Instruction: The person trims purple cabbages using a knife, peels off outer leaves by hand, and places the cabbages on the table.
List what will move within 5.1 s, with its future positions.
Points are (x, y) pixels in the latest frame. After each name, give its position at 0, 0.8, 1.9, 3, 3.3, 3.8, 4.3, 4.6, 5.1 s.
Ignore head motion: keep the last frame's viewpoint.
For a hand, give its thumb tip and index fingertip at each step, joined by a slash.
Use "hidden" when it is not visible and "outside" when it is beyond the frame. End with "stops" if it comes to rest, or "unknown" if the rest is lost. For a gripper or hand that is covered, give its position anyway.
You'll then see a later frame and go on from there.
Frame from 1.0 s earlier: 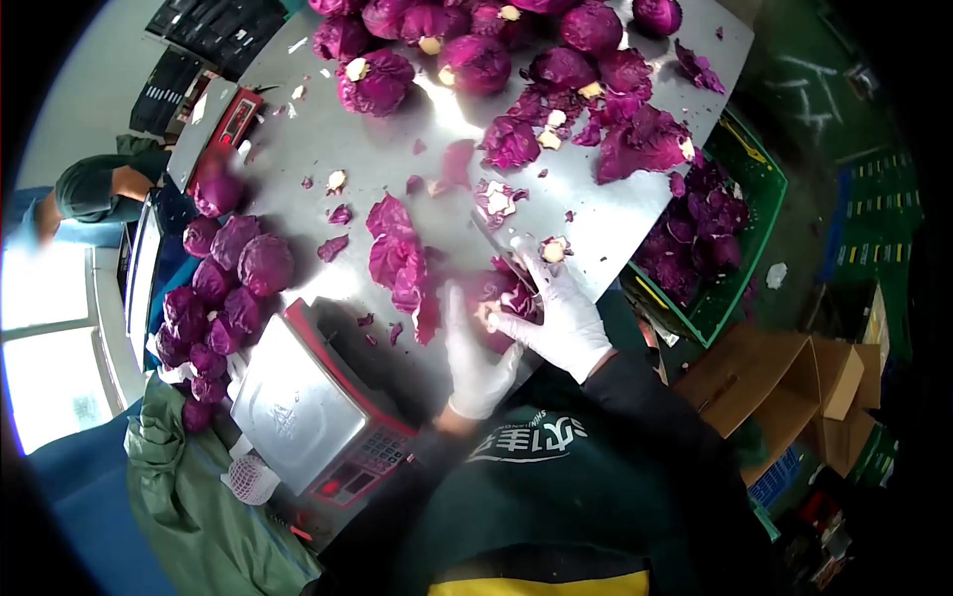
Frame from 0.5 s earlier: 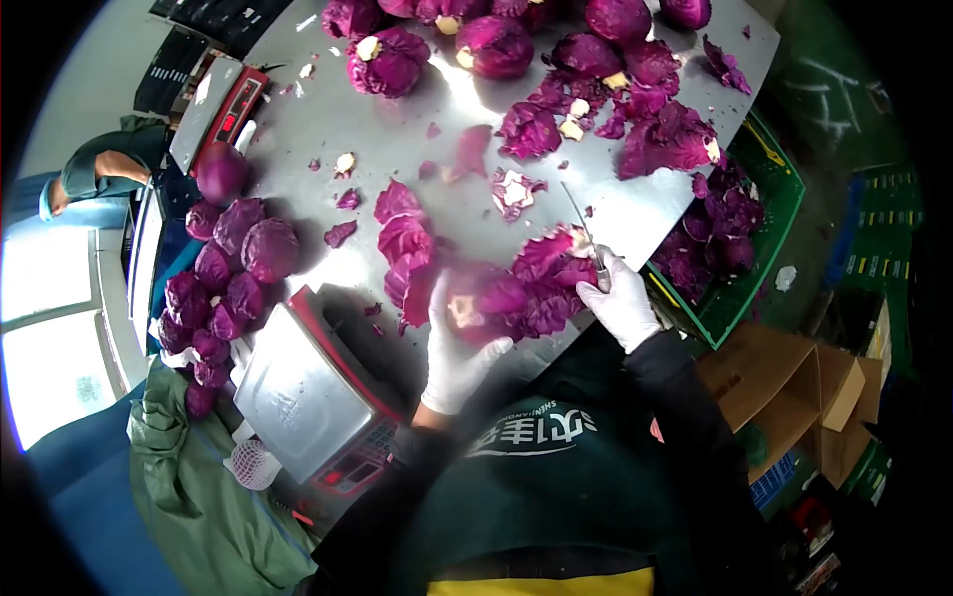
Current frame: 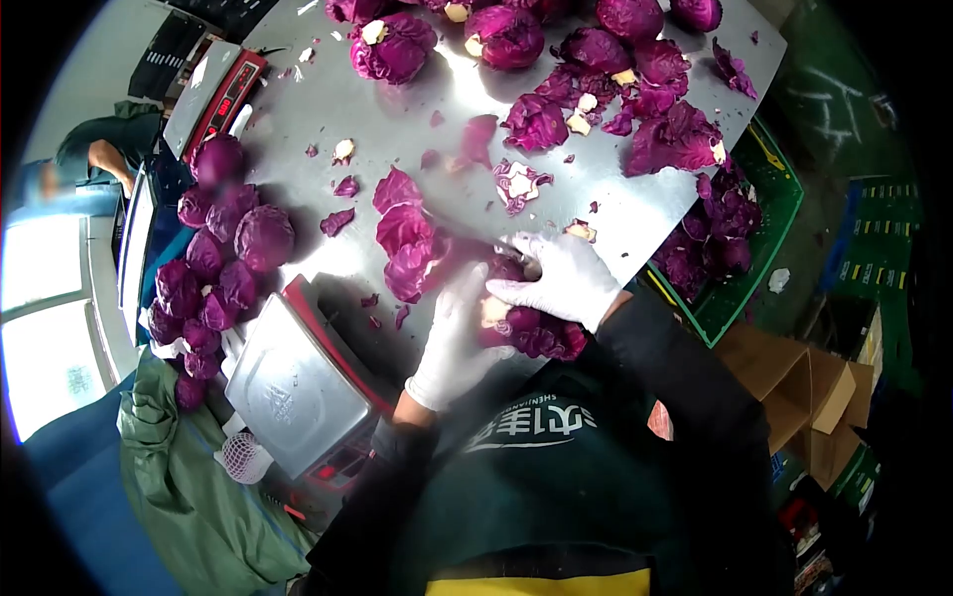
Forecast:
purple cabbage: (500, 298) (501, 310) (448, 280) (151, 303) (174, 233) hidden hidden hidden hidden
purple cabbage: (393, 48) (393, 48) (393, 48) (393, 48) (393, 48) (393, 48) (395, 50) (374, 60) (523, 228)
small steel knife: (488, 246) (490, 219) hidden (498, 213) (496, 202) (513, 213) (691, 210) (726, 219) (618, 228)
left hand: (504, 349)/(483, 268) (519, 345)/(491, 275) (388, 285)/(458, 258) (140, 299)/(122, 307) (172, 259)/(142, 241) (225, 165)/(195, 122) (418, 45)/(376, 11) (385, 51)/(357, 34) (527, 268)/(509, 174)
right hand: (495, 286)/(511, 246) (505, 259)/(515, 234) (620, 231)/(618, 224) (510, 251)/(511, 245) (511, 245)/(514, 245) (505, 237)/(495, 211) (687, 243)/(709, 208) (711, 250)/(716, 233) (618, 213)/(582, 215)

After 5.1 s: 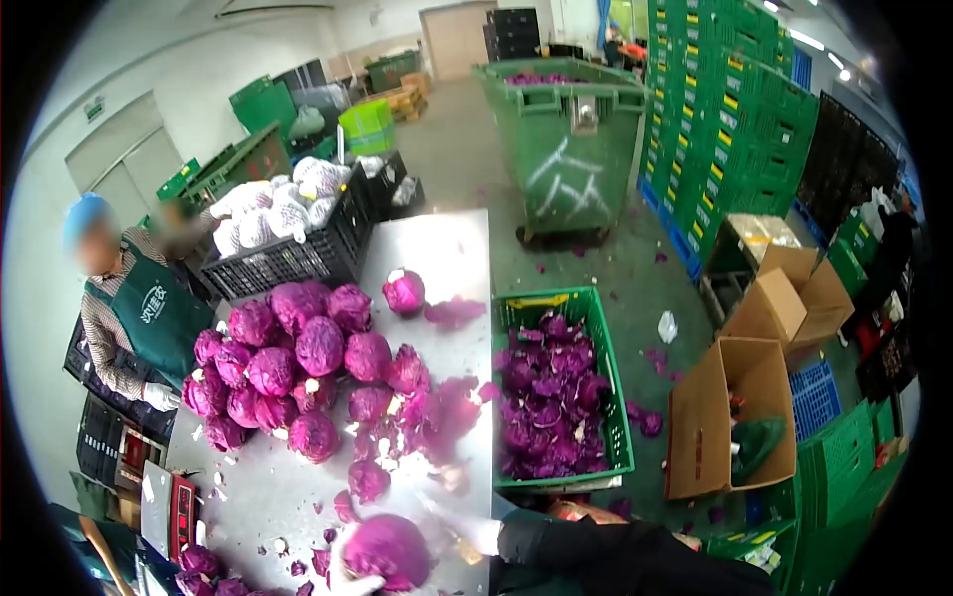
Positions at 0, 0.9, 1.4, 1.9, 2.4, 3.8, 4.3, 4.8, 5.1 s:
purple cabbage: (386, 553) (422, 584) (406, 588) (424, 578) (424, 583) (418, 578) (420, 574) outside outside
small steel knife: (439, 514) (422, 533) (403, 548) (426, 560) hidden (431, 496) (387, 553) (386, 498) (399, 581)
bright purple cabbage leaf: hidden hidden hidden hidden hidden (421, 515) (414, 459) stops
bright purple cabbage leaf: hidden hidden hidden hidden hidden hidden (427, 553) (413, 512) (402, 548)
left hand: (385, 577)/(354, 533) (426, 593)/(384, 567) outside/(359, 578) (444, 591)/(375, 565) outside/(377, 573) (434, 592)/(372, 573) outside/(376, 558) outside outside
right hand: (426, 510)/(417, 521) (428, 567)/(431, 556) (424, 579)/(418, 564) (450, 563)/(455, 557) (457, 553)/(450, 544) (428, 503)/(433, 495) (407, 564)/(399, 543) (405, 533)/(396, 501) outside/(397, 582)

